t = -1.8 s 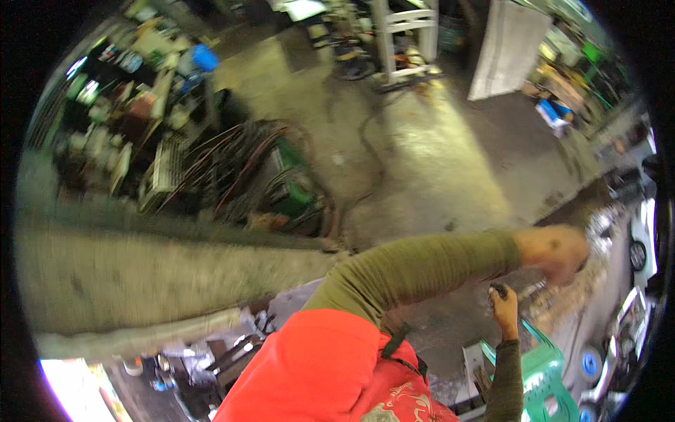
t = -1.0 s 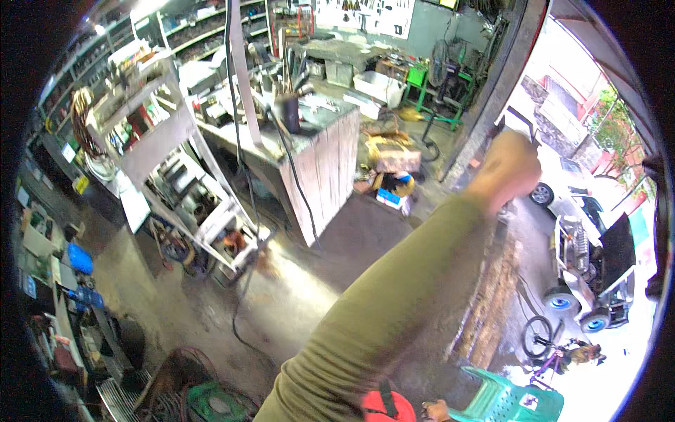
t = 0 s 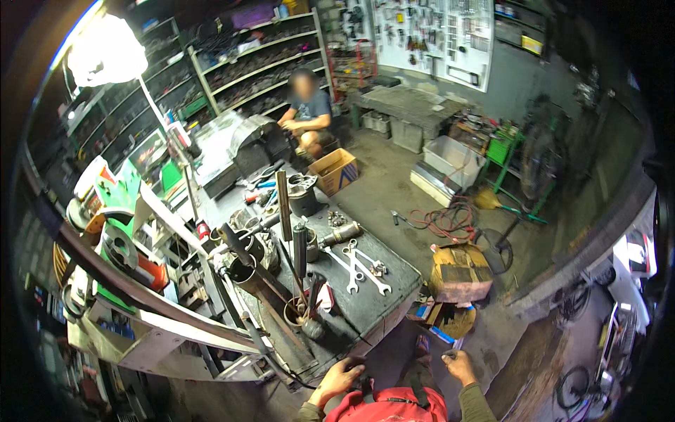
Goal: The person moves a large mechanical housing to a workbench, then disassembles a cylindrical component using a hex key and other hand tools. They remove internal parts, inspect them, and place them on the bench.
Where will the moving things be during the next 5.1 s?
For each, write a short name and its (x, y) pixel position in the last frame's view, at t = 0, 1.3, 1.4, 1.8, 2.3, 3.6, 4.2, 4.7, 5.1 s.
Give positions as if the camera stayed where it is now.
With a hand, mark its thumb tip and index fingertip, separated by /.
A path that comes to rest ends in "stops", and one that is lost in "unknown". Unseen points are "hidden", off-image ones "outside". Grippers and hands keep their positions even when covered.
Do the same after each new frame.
gray sandpaper strip: hidden hidden hidden hidden hidden (117, 229) (111, 217) (117, 202) (114, 208)
left hand: (361, 369)/(362, 361) (384, 287)/(380, 286) (383, 280)/(381, 279) (363, 236)/(364, 236) (370, 185)/(368, 189) (121, 215)/(116, 237) (115, 210)/(117, 226) (114, 201)/(120, 203) (118, 203)/(116, 215)
right hand: (443, 358)/(444, 357) (470, 273)/(470, 275) (461, 255)/(461, 257) (373, 212)/(371, 212) (397, 184)/(397, 186) (260, 137)/(252, 133) (263, 125)/(258, 128) stops

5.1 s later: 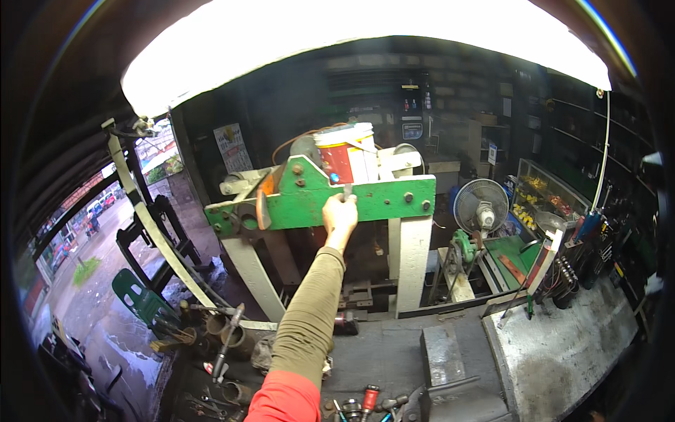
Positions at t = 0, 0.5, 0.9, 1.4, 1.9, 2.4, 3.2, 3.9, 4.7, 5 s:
gray sandpaper strip: (347, 192) (350, 193) (352, 197) (330, 262) (356, 348) outside (402, 334) (430, 386) outside outside
red and white paint bucket: (347, 156) (347, 156) (346, 153) (365, 125) (343, 127) (342, 174) (342, 174) (342, 174) hidden hidden
left hand: (351, 195)/(344, 197) (347, 201)/(346, 196) (351, 205)/(348, 204) (331, 292)/(334, 277) outside/(318, 419) outside (280, 403)/(276, 388) outside/(237, 417) outside outside
right hand: outside (375, 188)/(365, 152) (354, 154)/(352, 132) (377, 117)/(376, 97) (352, 124)/(350, 109) (320, 218)/(321, 204) (394, 328)/(398, 311) (432, 397)/(433, 385) outside outside

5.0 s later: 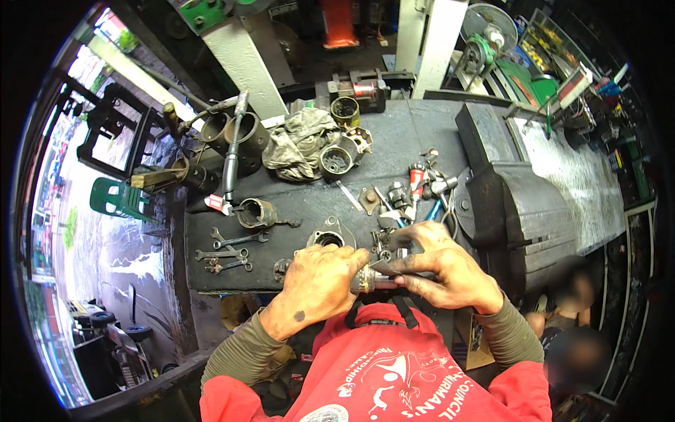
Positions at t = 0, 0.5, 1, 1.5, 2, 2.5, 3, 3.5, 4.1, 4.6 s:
cylindrical starter motor armature: (361, 280) (376, 271) (386, 270) (398, 270) (408, 265) (398, 220) (407, 219) (389, 160) (377, 198) (375, 174)
gray sandpaper strip: (388, 267) (399, 260) (411, 258) (406, 262) (400, 268) (393, 275) (386, 281) (383, 276) (379, 270) (401, 200)
left hand: (359, 286)/(360, 261) (366, 277)/(371, 257) (363, 272)/(382, 254) (369, 273)/(389, 251) (373, 262)/(401, 239) (414, 201)/(403, 191) (439, 186)/(428, 172) (404, 144)/(395, 142) (399, 186)/(389, 160) (368, 144)/(355, 136)
right hand: (405, 285)/(388, 269) (404, 276)/(394, 261) (411, 279)/(414, 272) (398, 281)/(407, 252) (394, 274)/(405, 265) (376, 265)/(382, 257) (376, 250)/(379, 236) (389, 207)/(394, 205) (375, 248)/(369, 230) (396, 201)/(404, 194)

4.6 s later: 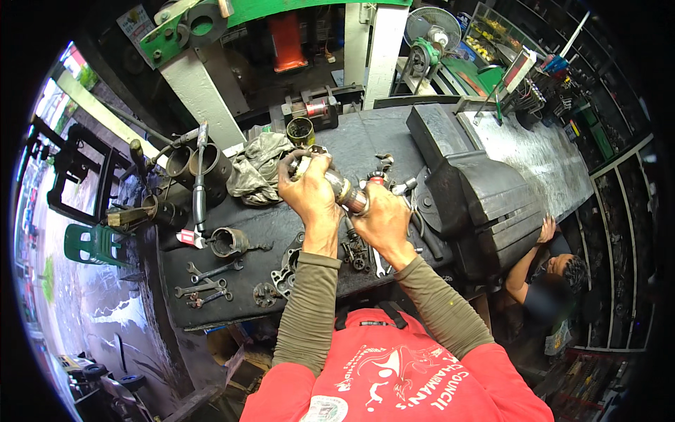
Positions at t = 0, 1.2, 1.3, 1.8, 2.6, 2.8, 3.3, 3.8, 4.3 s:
cylindrical starter motor armature: (335, 186) (378, 188) (391, 202) (404, 220) (350, 186) (349, 184) (372, 193) (373, 225) (353, 183)
gray sandpaper strip: (365, 208) (373, 258) (374, 266) (386, 282) (381, 210) (379, 220) (370, 249) (359, 284) hidden
left hand: (326, 159)/(313, 153) (401, 197)/(392, 184) (414, 218)/(408, 201) (416, 253)/(416, 219) (340, 156)/(325, 153) (357, 169)/(344, 159) (403, 200)/(391, 181) (389, 237)/(385, 207) (373, 178)/(362, 167)
right hand: (360, 210)/(367, 201) (369, 237)/(369, 237) (363, 258)/(356, 232) (387, 268)/(377, 245) (370, 213)/(383, 193) (355, 218)/(361, 211) (348, 238)/(352, 230) (356, 272)/(347, 247) (350, 235)/(352, 226)

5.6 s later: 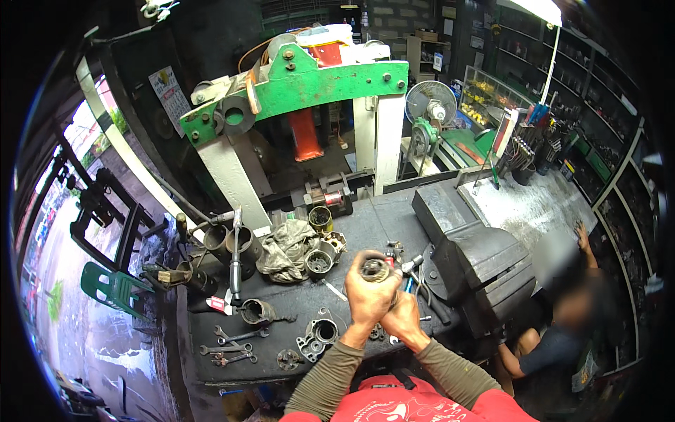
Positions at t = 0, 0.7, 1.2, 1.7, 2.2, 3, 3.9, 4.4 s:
cylindrical starter motor armature: (377, 276) (364, 263) (362, 252) (354, 262) (365, 299) (359, 292) (354, 277) (355, 281)
gray sandpaper strip: hidden hidden hidden (383, 288) (355, 362) (358, 346) (376, 309) (400, 286)
left hand: (398, 270)/(385, 258) (367, 244)/(355, 235) (380, 240)/(368, 232) (345, 236)/(334, 231) (372, 315)/(378, 280) (365, 293)/(363, 263) (349, 256)/(342, 247) (348, 259)/(341, 248)
right hand: (373, 306)/(377, 306) (372, 291)/(384, 283) (365, 284)/(370, 284) (379, 290)/(387, 280) (360, 367)/(329, 322) (354, 340)/(352, 332) (364, 316)/(381, 280) (400, 297)/(401, 286)

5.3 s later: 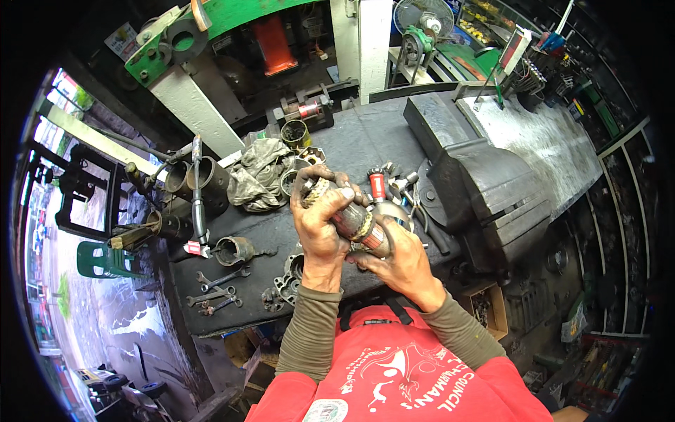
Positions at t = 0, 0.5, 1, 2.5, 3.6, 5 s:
cylindrical starter motor armature: (348, 217) (365, 235) (379, 211) (356, 221) (380, 194) (371, 242)
gray sandpaper strip: (378, 249) (353, 305) (369, 289) (351, 272) hidden (364, 303)
left hand: (341, 195)/(328, 174) (377, 259)/(386, 212) (402, 205)/(396, 179) (373, 220)/(364, 188) (393, 189)/(387, 182) (381, 228)/(383, 203)
right hand: (355, 260)/(370, 224) (358, 313)/(332, 277) (360, 274)/(355, 264) (349, 272)/(340, 249) (367, 242)/(367, 240) (366, 299)/(359, 290)

